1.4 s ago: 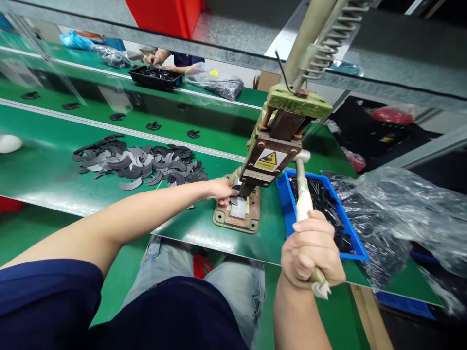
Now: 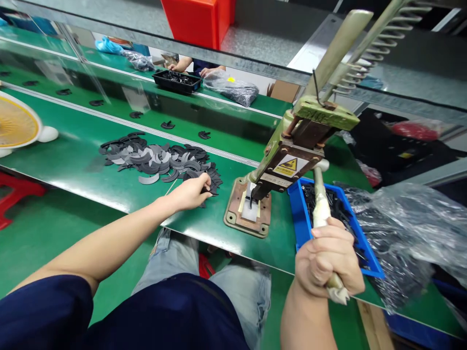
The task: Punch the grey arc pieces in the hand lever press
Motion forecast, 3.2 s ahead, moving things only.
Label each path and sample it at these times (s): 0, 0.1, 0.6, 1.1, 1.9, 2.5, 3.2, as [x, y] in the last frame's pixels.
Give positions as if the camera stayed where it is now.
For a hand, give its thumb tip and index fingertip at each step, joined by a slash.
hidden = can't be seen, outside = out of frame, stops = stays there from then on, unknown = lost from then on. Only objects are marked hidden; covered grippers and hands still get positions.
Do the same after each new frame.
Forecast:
cream press lever handle: [322, 214] [322, 214] [322, 213] [322, 212] [422, 177] stops
black plastic strip: [252, 199] [252, 199] [252, 199] [252, 199] [247, 202] [244, 225] [248, 227]
grey arc piece: [252, 197] [252, 197] [252, 197] [252, 197] [246, 201] [237, 221] [238, 234]
grey arc piece: [207, 187] [216, 190] [237, 192] [244, 192] [240, 199] [234, 217] [246, 218]
left hand: [209, 194]/[209, 186] [216, 199]/[218, 189] [241, 195]/[235, 195] [250, 197]/[242, 194] [246, 197]/[235, 197] [237, 212]/[230, 204] [248, 223]/[241, 221]
right hand: [322, 257]/[313, 263] [322, 256]/[313, 262] [322, 257]/[313, 261] [326, 258]/[314, 264] [358, 212]/[389, 190] [241, 227]/[240, 226] [249, 235]/[246, 227]

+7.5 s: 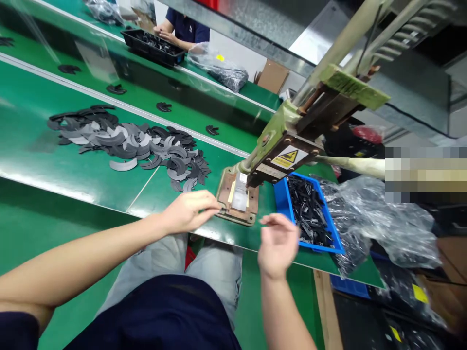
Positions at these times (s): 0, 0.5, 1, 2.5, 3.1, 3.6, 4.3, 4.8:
cream press lever handle: [398, 171] hidden hidden [319, 207] [322, 211] [327, 209] [322, 208] [317, 205]
black plastic strip: [221, 209] [243, 187] stops
grey arc piece: hidden hidden hidden [210, 177] [236, 182] [239, 181] [241, 187] [241, 187]
grey arc piece: hidden hidden hidden hidden hidden hidden [185, 178] [204, 185]
left hand: [217, 212]/[223, 211] [236, 187]/[241, 189] [237, 189]/[242, 191] [209, 181]/[212, 177] [241, 185]/[233, 183] [242, 190]/[240, 185] [193, 184]/[184, 178] [207, 191]/[199, 189]

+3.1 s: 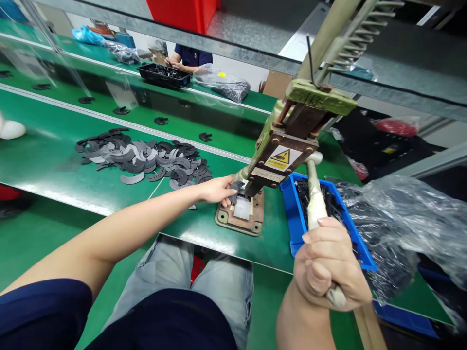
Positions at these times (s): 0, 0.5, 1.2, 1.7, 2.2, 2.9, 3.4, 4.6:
cream press lever handle: [317, 214] [324, 212] [318, 211] [310, 208] [307, 206] [309, 205] [398, 160] [398, 160]
black plastic strip: [245, 195] [245, 195] [245, 195] [245, 195] [245, 195] [245, 195] [235, 199] [230, 226]
grey arc piece: [236, 190] [240, 188] [242, 194] [242, 194] [242, 194] [242, 194] [235, 199] [223, 230]
grey arc piece: hidden hidden [185, 188] [202, 194] [232, 187] [233, 192] [220, 193] [222, 216]
left hand: [241, 192]/[234, 190] [243, 197]/[242, 192] [193, 194]/[185, 188] [206, 200]/[199, 198] [238, 191]/[231, 192] [240, 194]/[234, 193] [232, 197]/[222, 196] [232, 218]/[212, 220]
right hand: [317, 261]/[310, 270] [326, 263]/[310, 269] [318, 262]/[310, 268] [313, 259]/[313, 270] [317, 261]/[314, 268] [326, 269]/[335, 272] [320, 199]/[316, 187] [231, 231]/[227, 225]

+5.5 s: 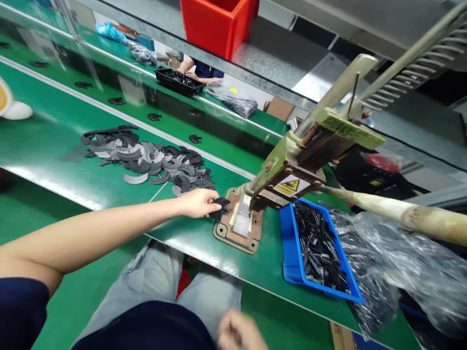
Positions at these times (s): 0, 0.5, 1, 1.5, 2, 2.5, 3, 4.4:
black plastic strip: [223, 208] [228, 153] stops
grey arc piece: [221, 204] [228, 152] [225, 154] stops
black plastic strip: hidden hidden hidden hidden [329, 255] [248, 258] [226, 262] [244, 210]
left hand: [224, 206]/[217, 206] [229, 164]/[230, 160] [202, 205]/[204, 199] [184, 212]/[183, 205] [185, 211]/[185, 207] [218, 258]/[225, 247] [222, 268]/[230, 263] [234, 214]/[243, 213]

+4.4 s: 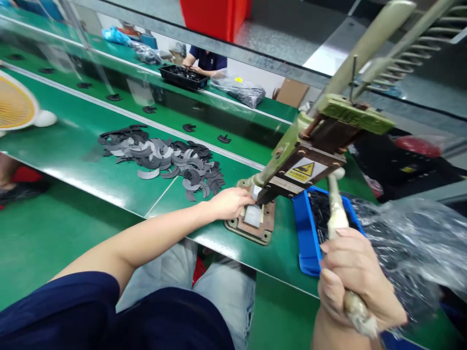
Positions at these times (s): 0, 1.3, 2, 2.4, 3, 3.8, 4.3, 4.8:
cream press lever handle: hidden [336, 226] [340, 228] [343, 229] [347, 233] [338, 226] stops
grey arc piece: hidden [212, 224] [245, 202] [252, 197] [252, 196] [255, 202] stops
grey arc piece: hidden hidden hidden hidden hidden hidden [194, 155] [215, 173]
left hand: [245, 205]/[254, 205] [205, 254]/[217, 225] [254, 200]/[244, 199] [258, 207]/[252, 200] [258, 201]/[246, 198] [234, 188]/[236, 187] [193, 165]/[198, 155] [217, 178]/[211, 175]

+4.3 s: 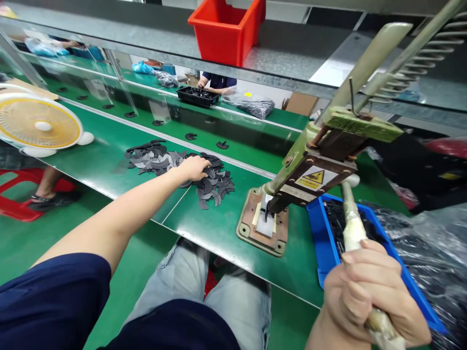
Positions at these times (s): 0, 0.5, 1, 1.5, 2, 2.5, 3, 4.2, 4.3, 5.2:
cream press lever handle: [355, 235] [355, 238] [355, 236] [354, 235] outside outside stops
black plastic strip: [267, 213] [267, 213] [267, 213] [267, 213] [264, 213] [259, 244] [256, 247] [261, 249] [262, 248] [247, 156]
grey arc piece: [267, 211] [267, 211] [267, 211] [267, 211] [263, 212] [257, 247] [250, 243] [247, 251] [251, 253] [247, 156]
grey arc piece: [207, 166] [226, 183] [258, 206] [258, 209] [254, 208] [246, 234] [239, 242] [257, 234] [250, 231] [248, 155]
left hand: [206, 175]/[211, 166] [229, 187]/[223, 185] [264, 209]/[255, 208] [263, 211]/[256, 207] [263, 209]/[253, 208] [256, 239]/[242, 236] [252, 235]/[240, 230] [263, 241]/[245, 235] [263, 240]/[253, 234] [221, 191]/[223, 184]
right hand: [345, 283]/[354, 296] [354, 281]/[354, 297] [352, 280]/[353, 297] [358, 281]/[355, 298] outside [249, 240]/[253, 240] [253, 251]/[250, 243] [258, 254]/[255, 245] [260, 253]/[259, 243] [355, 263]/[362, 253]

